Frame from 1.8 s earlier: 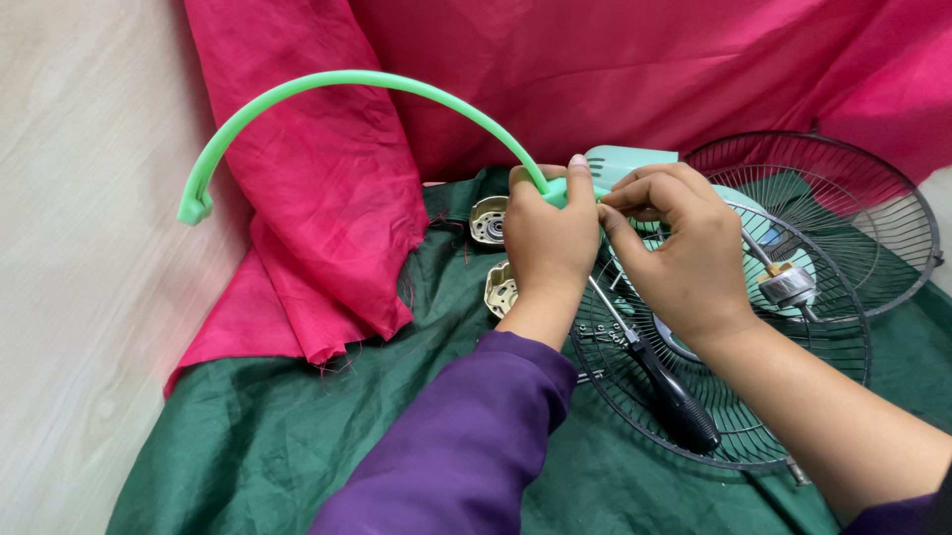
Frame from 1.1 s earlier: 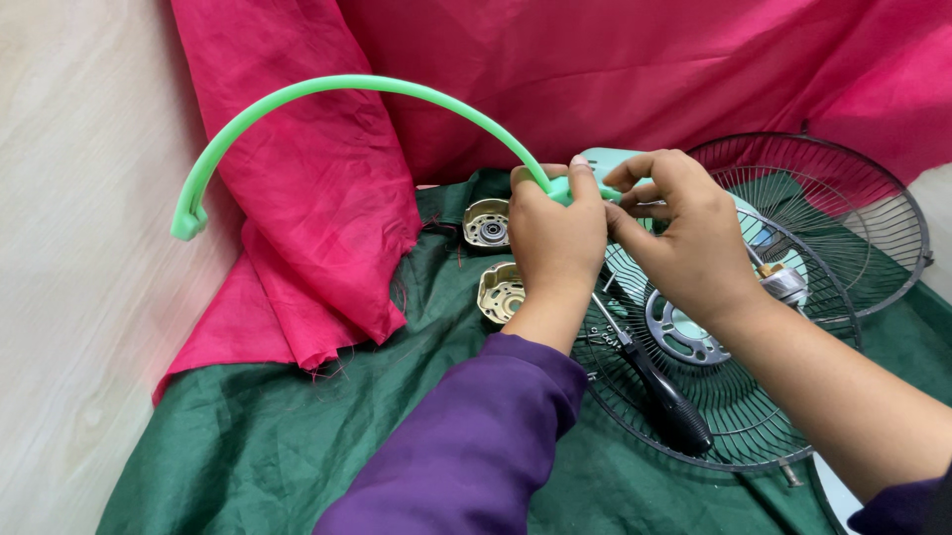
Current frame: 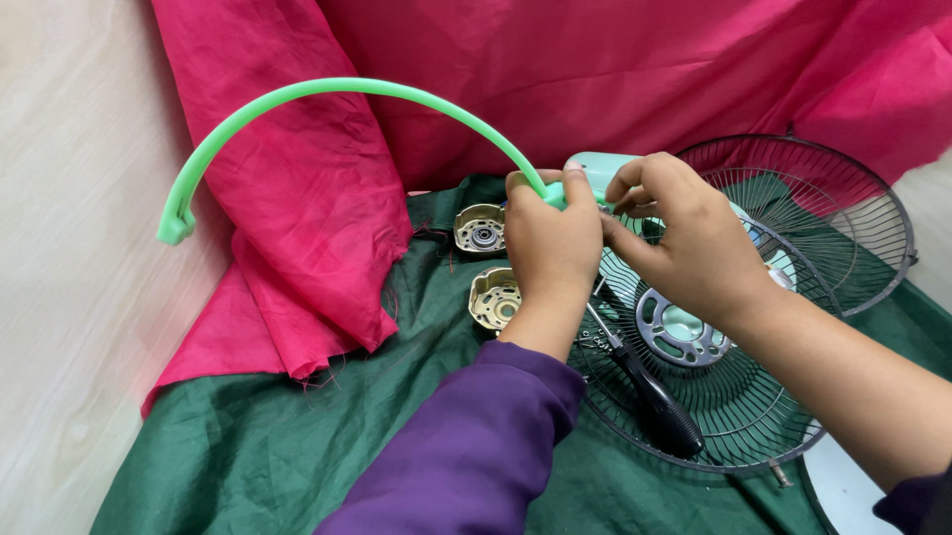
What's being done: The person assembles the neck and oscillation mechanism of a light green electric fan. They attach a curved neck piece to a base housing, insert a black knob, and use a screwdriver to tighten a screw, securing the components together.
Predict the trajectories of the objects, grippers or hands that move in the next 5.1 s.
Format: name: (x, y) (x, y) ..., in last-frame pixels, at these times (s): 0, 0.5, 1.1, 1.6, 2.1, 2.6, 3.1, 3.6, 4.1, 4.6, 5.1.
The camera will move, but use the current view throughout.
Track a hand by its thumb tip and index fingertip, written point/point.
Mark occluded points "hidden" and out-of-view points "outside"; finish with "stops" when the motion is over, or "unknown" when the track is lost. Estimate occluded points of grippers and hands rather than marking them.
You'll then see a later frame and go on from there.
light green curved fan neck bracket with housing and black knob: (522, 163) (531, 160) (538, 154) (543, 148) (549, 150) (547, 152) (541, 170) (500, 208) (488, 239) (486, 238) (489, 201)
left hand: (575, 164)/(555, 181) (580, 162)/(552, 175) (587, 144)/(561, 167) (586, 138)/(566, 161) (593, 139)/(573, 163) (599, 139)/(577, 166) (596, 174)/(562, 195) (541, 224)/(512, 238) (527, 302)/(492, 254) (524, 297)/(495, 251) (539, 240)/(513, 203)
right hand: (597, 221)/(615, 190) (601, 205)/(625, 200) (615, 196)/(624, 215) (618, 201)/(618, 212) (626, 191)/(598, 170) (639, 195)/(608, 174) (611, 221)/(586, 213) (636, 274)/(625, 255) (558, 388)/(531, 344) (535, 365)/(525, 340) (553, 278)/(549, 271)

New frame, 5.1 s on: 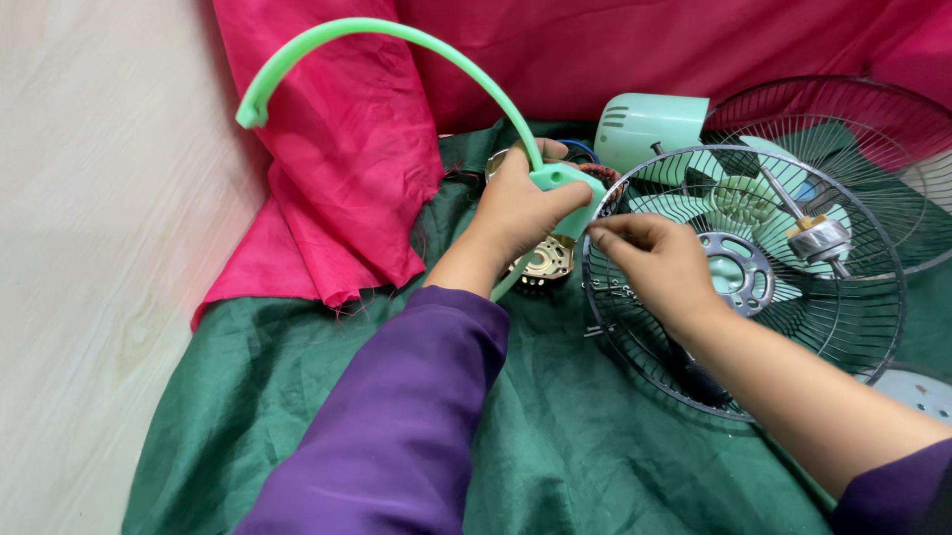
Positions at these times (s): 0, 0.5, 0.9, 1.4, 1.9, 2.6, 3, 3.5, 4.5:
light green curved fan neck bracket with housing and black knob: (531, 149) (535, 133) (536, 136) (541, 152) (544, 170) (542, 173) (508, 181) (506, 197) (489, 220)
black-handled screwdriver: (687, 361) (687, 361) (687, 361) (687, 361) (687, 361) (687, 361) (687, 361) (693, 347) (710, 205)
small metal screw: (591, 226) (630, 190) (636, 184) hidden hidden hidden hidden hidden hidden
left hand: (584, 191)/(557, 152) (577, 150)/(577, 124) (583, 158)/(580, 133) (595, 180)/(585, 158) (604, 197)/(581, 183) (606, 182)/(610, 186) (572, 173)/(569, 183) (567, 178)/(557, 195) (552, 204)/(557, 216)
right hand: (596, 233)/(591, 227) (633, 156)/(606, 154) (646, 154)/(617, 156) (655, 171)/(629, 180) (618, 213)/(613, 197) (619, 208)/(611, 194) (630, 288)/(644, 265) (657, 325)/(663, 272) (727, 205)/(712, 172)

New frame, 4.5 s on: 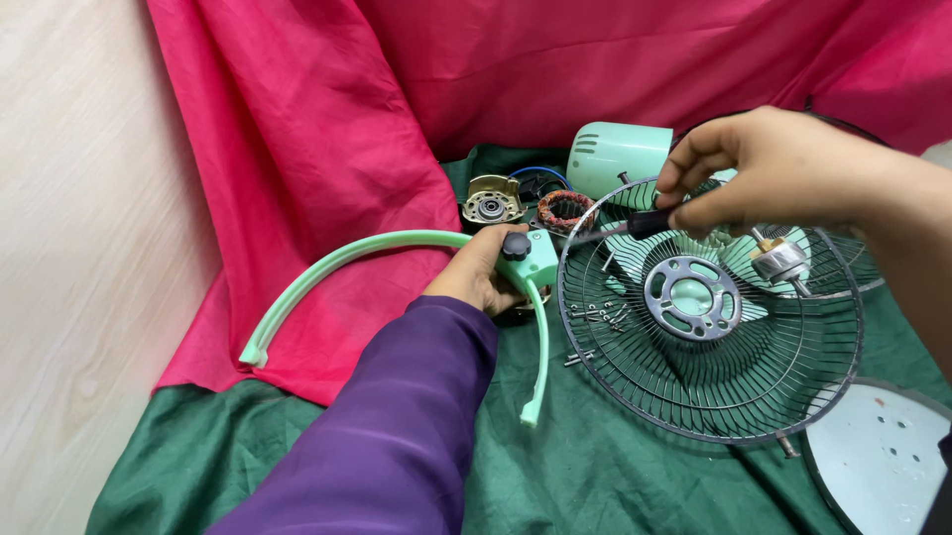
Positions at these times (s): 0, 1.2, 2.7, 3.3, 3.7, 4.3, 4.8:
black-handled screwdriver: (654, 223) (585, 140) (541, 155) (537, 150) (535, 148) (529, 148) (542, 144)
right hand: (681, 222)/(666, 193) (604, 117)/(639, 24) (584, 108)/(585, 54) (560, 99)/(592, 52) (590, 103)/(583, 48) (580, 97)/(574, 45) (598, 108)/(622, 61)

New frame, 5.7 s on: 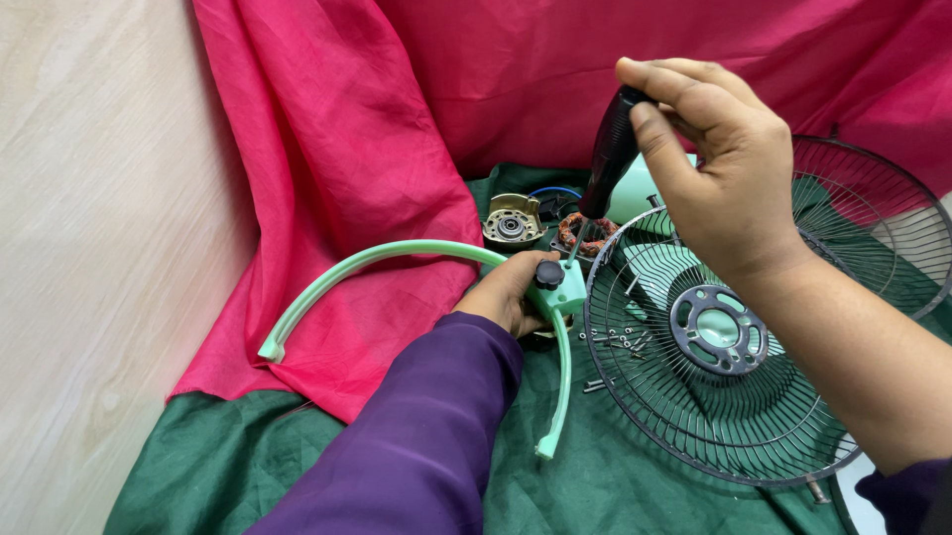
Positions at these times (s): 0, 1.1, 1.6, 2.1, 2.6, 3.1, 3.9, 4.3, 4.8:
black-handled screwdriver: (602, 181) (609, 184) (597, 186) (608, 187) (634, 198) (605, 193) (609, 185) (602, 180) (598, 185)
right hand: (638, 117)/(631, 78) (622, 111)/(637, 91) (613, 124)/(617, 90) (645, 122)/(643, 86) (688, 125)/(683, 68) (648, 146)/(623, 90) (624, 130)/(629, 87) (616, 112)/(621, 73) (615, 118)/(636, 83)

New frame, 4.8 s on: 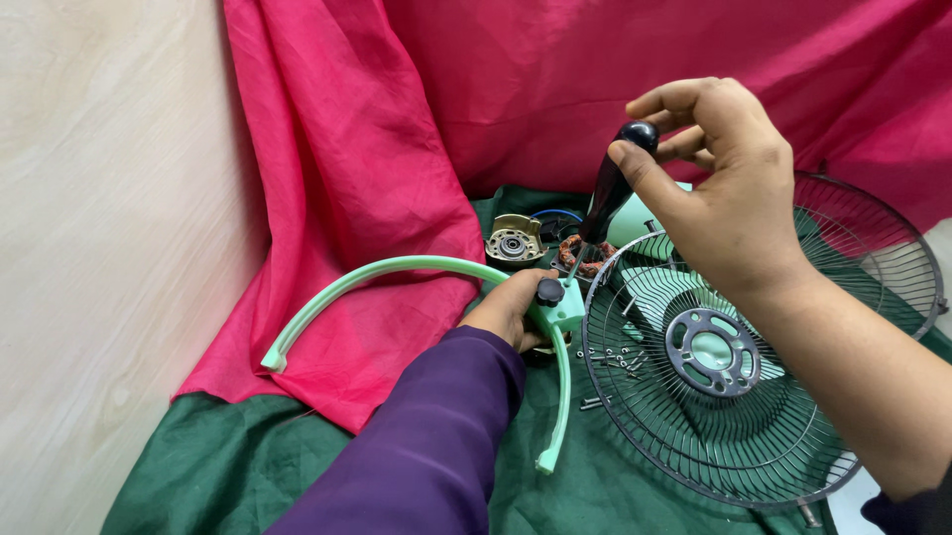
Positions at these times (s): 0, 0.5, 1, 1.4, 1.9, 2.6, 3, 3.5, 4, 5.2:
right hand: (620, 147)/(640, 117) (622, 152)/(643, 126) (616, 154)/(647, 137) (640, 150)/(638, 122) (640, 133)/(641, 113) (617, 152)/(643, 132) (631, 144)/(632, 118) (637, 147)/(636, 115) (617, 144)/(618, 118) (607, 152)/(620, 119)

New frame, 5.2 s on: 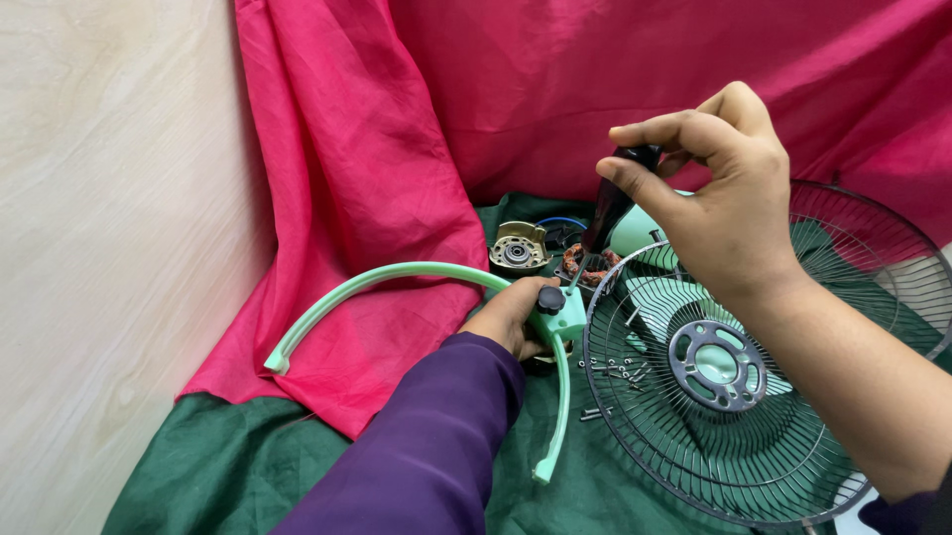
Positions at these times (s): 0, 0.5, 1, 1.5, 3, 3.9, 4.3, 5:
right hand: (609, 166)/(622, 134) (607, 166)/(622, 132) (597, 168)/(612, 134) (603, 159)/(618, 131) (597, 172)/(649, 138) (604, 166)/(614, 124) (628, 158)/(623, 122) (603, 158)/(619, 128)

